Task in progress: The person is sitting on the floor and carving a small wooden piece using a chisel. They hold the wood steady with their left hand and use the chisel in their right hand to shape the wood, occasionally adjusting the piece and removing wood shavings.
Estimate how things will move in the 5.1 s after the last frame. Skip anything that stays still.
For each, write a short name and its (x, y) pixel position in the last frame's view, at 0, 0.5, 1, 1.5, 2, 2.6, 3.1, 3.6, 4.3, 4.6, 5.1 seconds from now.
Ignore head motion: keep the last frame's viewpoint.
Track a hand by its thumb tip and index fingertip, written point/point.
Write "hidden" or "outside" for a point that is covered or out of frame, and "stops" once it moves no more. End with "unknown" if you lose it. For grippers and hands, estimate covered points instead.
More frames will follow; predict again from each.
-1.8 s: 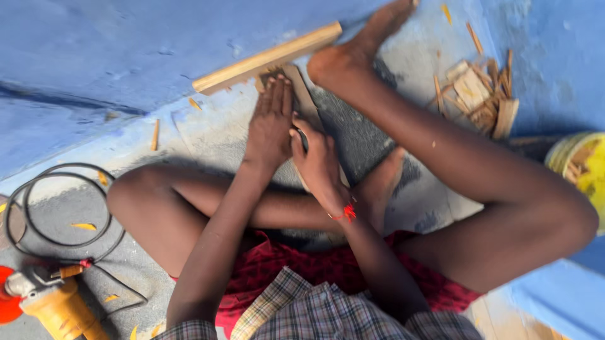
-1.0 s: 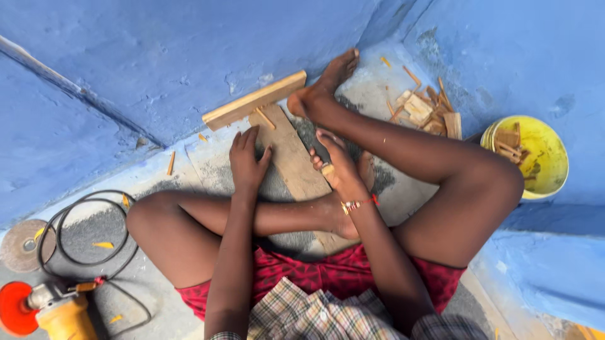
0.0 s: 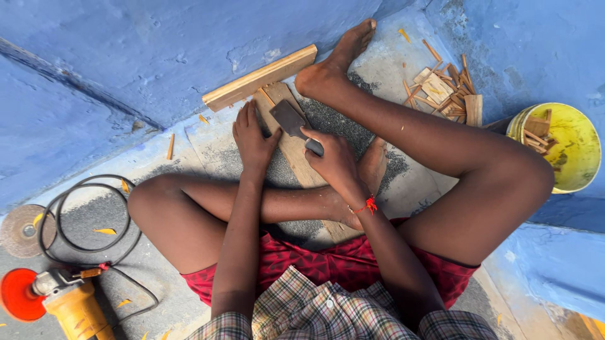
wide chisel with dark handle: (299, 128) (301, 138) (304, 142) (305, 137) (307, 133) (305, 128) (303, 124) (295, 126) (335, 110) (309, 134) (303, 149)
small thin wooden stick: (268, 97) (268, 97) (268, 97) (268, 97) (268, 97) (268, 97) (268, 97) (270, 100) (274, 104) (277, 111) (280, 104)
left hand: (280, 130)/(251, 100) (302, 153)/(296, 114) (304, 144)/(293, 111) (309, 138)/(294, 105) (307, 142)/(297, 106) (311, 143)/(295, 102) (306, 136)/(291, 97) (295, 135)/(283, 99) (285, 125)/(277, 109) (282, 128)/(278, 111) (274, 129)/(264, 108)
right hand: (305, 151)/(303, 127) (303, 155)/(301, 134) (309, 159)/(305, 137) (310, 155)/(306, 133) (309, 146)/(309, 131) (304, 137)/(305, 128) (302, 138)/(302, 127) (295, 134)/(294, 123) (331, 134)/(336, 114) (312, 156)/(311, 133) (310, 171)/(307, 150)

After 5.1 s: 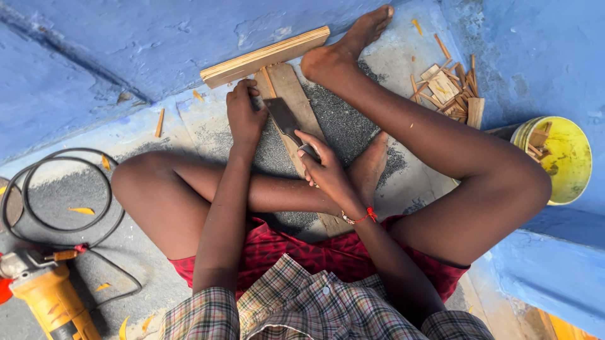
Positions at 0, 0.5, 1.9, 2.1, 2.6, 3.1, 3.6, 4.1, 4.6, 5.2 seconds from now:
wide chisel with dark handle: (292, 132) (292, 131) (303, 103) (298, 109) (298, 120) (293, 128) (290, 120) (281, 106) (296, 109) (292, 121)
left hand: (263, 109)/(254, 86) (263, 109)/(256, 85) (277, 105)/(261, 85) (278, 103)/(268, 85) (275, 103)/(266, 92) (267, 104)/(262, 91) (269, 104)/(263, 94) (269, 106)/(260, 88) (267, 108)/(266, 87) (269, 107)/(259, 84)
right hand: (298, 156)/(295, 134) (299, 152)/(296, 132) (311, 119)/(307, 104) (309, 122)/(304, 108) (307, 132)/(302, 119) (301, 141)/(295, 127) (300, 134)/(293, 121) (290, 121)/(285, 108) (305, 123)/(300, 113) (303, 136)/(297, 125)

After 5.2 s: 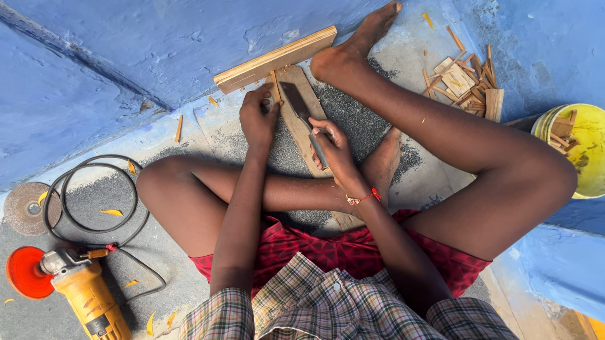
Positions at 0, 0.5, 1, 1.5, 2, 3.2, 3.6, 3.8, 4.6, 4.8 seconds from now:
wide chisel with dark handle: (303, 118) (296, 131) (296, 128) (290, 110) (307, 110) (297, 136) (295, 127) (292, 115) (304, 106) (303, 108)
small thin wooden stick: (276, 87) (275, 84) (274, 83) (272, 87) (271, 90) (273, 86) (272, 84) (275, 76) (268, 87) (264, 83)
left hand: (281, 106)/(271, 85) (270, 108)/(268, 89) (272, 106)/(266, 91) (275, 108)/(268, 93) (270, 110)/(270, 88) (272, 106)/(268, 96) (269, 105)/(264, 100) (274, 105)/(271, 101) (260, 102)/(261, 87) (257, 99)/(258, 88)
right hand: (315, 132)/(309, 122) (306, 144)/(299, 133) (307, 140)/(299, 129) (299, 123)/(294, 114) (307, 121)/(305, 114) (307, 146)/(300, 139) (304, 140)/(297, 133) (300, 128)/(293, 122) (305, 121)/(303, 115) (305, 120)/(303, 113)

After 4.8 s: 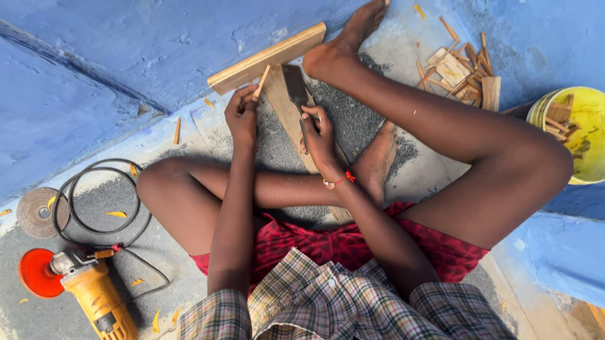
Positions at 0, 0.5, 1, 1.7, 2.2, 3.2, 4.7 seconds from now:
small thin wooden stick: (262, 81) (264, 88) (260, 86) (146, 121) (186, 136) stops
left hand: (256, 97)/(256, 86) (263, 93)/(259, 90) (259, 92)/(251, 94) (137, 132)/(134, 125) (154, 123)/(156, 121) (546, 117)/(534, 103) (481, 65)/(492, 59)
right hand: (303, 116)/(301, 110) (302, 115)/(300, 110) (301, 116)/(301, 109) (300, 119)/(299, 113) (295, 112)/(297, 103) (293, 119)/(299, 113) (298, 135)/(307, 124)

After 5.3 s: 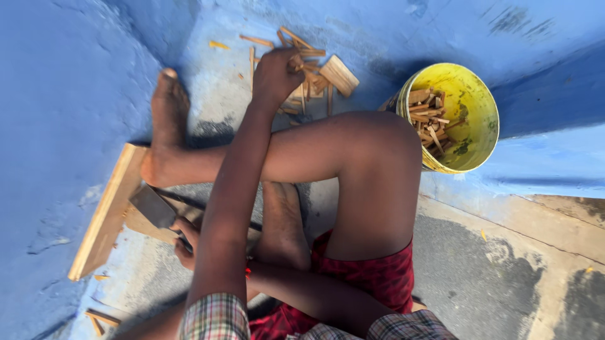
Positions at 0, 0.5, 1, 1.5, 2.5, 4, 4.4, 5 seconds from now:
wide chisel with dark handle: (171, 225) (167, 242) (158, 231) (161, 227) (140, 228) (129, 233) (127, 240) (87, 193)
small thin wooden stick: (304, 64) (284, 74) (179, 152) (130, 246) (149, 239) (163, 232) (160, 232) (169, 222)
left hand: (301, 72)/(300, 57) (280, 81)/(280, 74) (172, 177)/(159, 166) (129, 260)/(125, 257) (148, 251)/(135, 242) (154, 241)/(157, 241) (149, 235)/(160, 244) (159, 227)/(167, 233)
right hand: (174, 267)/(178, 246) (170, 260)/(173, 242) (171, 258)/(175, 244) (181, 241)/(166, 228) (106, 217)/(100, 188) (89, 219)/(91, 214) (90, 227)/(87, 223) (74, 189)/(95, 193)

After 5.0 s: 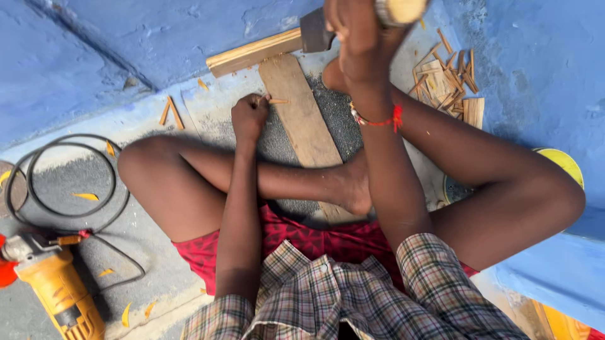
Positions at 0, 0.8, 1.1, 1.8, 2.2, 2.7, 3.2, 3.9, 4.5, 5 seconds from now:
wide chisel with dark handle: (342, 25) (311, 81) (309, 75) (312, 81) (319, 86) (319, 127) (305, 131) (319, 107) (301, 113) (301, 113)
small thin wooden stick: (275, 101) (268, 99) (269, 102) (267, 100) (257, 79) (273, 64) (274, 72) stops
left hand: (268, 99)/(264, 108) (259, 99)/(260, 98) (261, 102)/(263, 102) (263, 104)/(261, 97) (257, 83)/(256, 79) (276, 89)/(277, 71) (277, 89)/(276, 70) (277, 88)/(269, 63) (300, 121)/(300, 94) (300, 126)/(293, 95)
right hand: (340, 14)/(346, 30) (316, 49)/(320, 43) (315, 42)/(321, 34) (312, 51)/(312, 43) (330, 88)/(325, 63) (337, 157)/(339, 136) (313, 162)/(317, 137) (324, 134)/(325, 105) (307, 136)/(308, 116) (306, 135)/(306, 119)

